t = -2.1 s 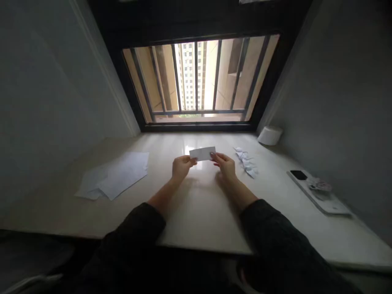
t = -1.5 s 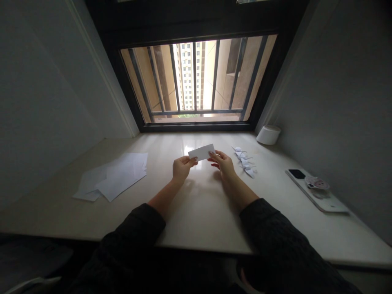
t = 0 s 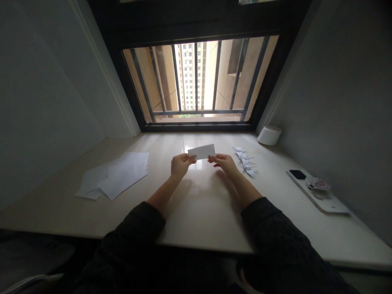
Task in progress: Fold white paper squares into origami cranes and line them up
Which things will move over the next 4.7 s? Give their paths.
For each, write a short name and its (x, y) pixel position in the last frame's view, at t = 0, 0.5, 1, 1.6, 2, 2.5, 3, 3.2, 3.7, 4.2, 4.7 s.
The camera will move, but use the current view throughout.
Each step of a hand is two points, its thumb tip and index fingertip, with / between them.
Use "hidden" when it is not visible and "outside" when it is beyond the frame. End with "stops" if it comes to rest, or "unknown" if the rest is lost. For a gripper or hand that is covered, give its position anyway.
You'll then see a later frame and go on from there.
white origami paper square: (202, 152) (199, 153) (200, 155) (198, 151) (199, 151) (202, 152) (200, 153) (203, 160) (202, 160) (203, 154) (197, 164)
left hand: (197, 156)/(195, 156) (195, 156)/(193, 156) (194, 155)/(192, 156) (195, 156)/(195, 158) (191, 154)/(190, 155) (195, 156)/(194, 158) (191, 154)/(191, 159) (193, 157)/(191, 161) (194, 158)/(192, 162) (189, 150)/(193, 155) (201, 161)/(202, 161)
right hand: (210, 156)/(209, 160) (211, 157)/(207, 161) (206, 162)/(208, 165) (201, 161)/(202, 165) (203, 160)/(204, 164) (208, 157)/(209, 161) (215, 151)/(211, 151) (211, 153)/(208, 152) (205, 161)/(204, 155) (209, 157)/(208, 156) (205, 165)/(202, 162)

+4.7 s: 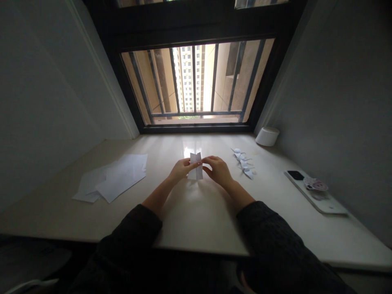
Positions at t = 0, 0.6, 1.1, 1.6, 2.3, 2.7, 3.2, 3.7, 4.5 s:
white origami paper square: (195, 166) (196, 158) (195, 156) (201, 154) (200, 154) (199, 154) (200, 154) (202, 155) (205, 153)
left hand: (199, 163)/(200, 163) (189, 160)/(190, 160) (184, 149)/(183, 145) (194, 158)/(194, 159) (193, 157)/(192, 155) (192, 156)/(191, 156) (192, 156)/(191, 156) (198, 161)/(196, 161) (198, 160)/(197, 160)
right hand: (204, 166)/(200, 163) (208, 161)/(207, 160) (206, 159)/(205, 158) (209, 155)/(208, 158) (209, 156)/(214, 153) (208, 156)/(209, 154) (209, 156)/(210, 155) (211, 155)/(213, 154) (200, 162)/(201, 164)

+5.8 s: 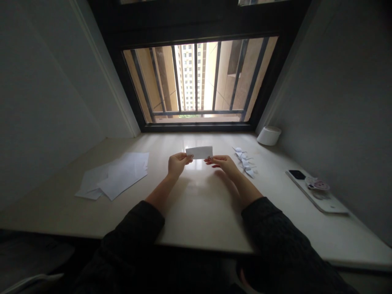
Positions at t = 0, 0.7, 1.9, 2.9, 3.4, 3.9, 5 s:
right hand: (210, 158)/(206, 160) (204, 161)/(204, 164) (203, 161)/(203, 164) (212, 153)/(209, 160) (207, 159)/(207, 150) (208, 156)/(210, 157) (212, 154)/(214, 150)

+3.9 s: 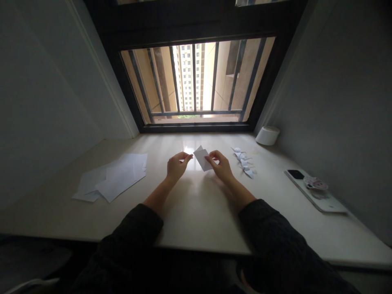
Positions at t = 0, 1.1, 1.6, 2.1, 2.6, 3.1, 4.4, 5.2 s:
left hand: (192, 156)/(191, 159) (192, 157)/(192, 162) (189, 154)/(188, 159) (190, 153)/(194, 159) (192, 156)/(194, 159) (194, 159)/(193, 160) (195, 160)/(196, 160) (198, 161)/(190, 149)
right hand: (206, 157)/(208, 158) (210, 155)/(213, 150) (213, 153)/(212, 153) (209, 155)/(206, 155) (211, 152)/(208, 154) (204, 160)/(207, 154) stops

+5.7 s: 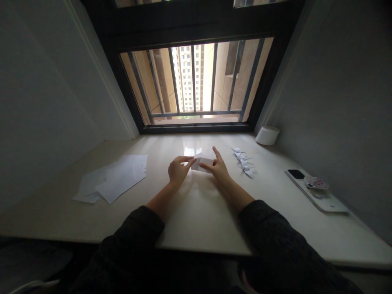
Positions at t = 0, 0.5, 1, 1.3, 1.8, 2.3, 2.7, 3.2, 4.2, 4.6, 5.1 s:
left hand: (196, 160)/(194, 157) (204, 169)/(200, 158) (197, 160)/(197, 155) (196, 159)/(197, 157) (197, 159)/(199, 159) (194, 157)/(196, 155) (197, 159)/(197, 157) (198, 160)/(197, 156) (201, 164)/(199, 158) (203, 169)/(202, 164) (201, 163)/(200, 162)
right hand: (200, 164)/(213, 148) (202, 162)/(209, 149) (201, 162)/(200, 154) (199, 164)/(200, 156) (197, 167)/(196, 156) (198, 167)/(197, 159) (204, 159)/(204, 157) (205, 158)/(205, 154) (206, 159)/(204, 155) (205, 160)/(202, 158) (202, 162)/(202, 164)

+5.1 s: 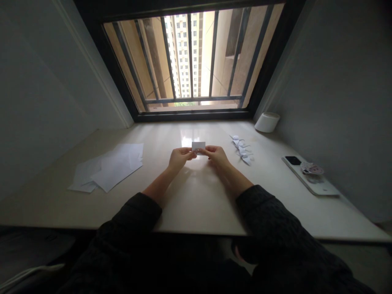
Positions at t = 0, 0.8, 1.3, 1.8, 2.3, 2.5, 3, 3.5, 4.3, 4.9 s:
white origami paper square: (198, 148) (199, 151) (200, 154) (197, 154) (198, 151) (197, 151) (200, 151) (196, 145) (198, 146) (193, 139)

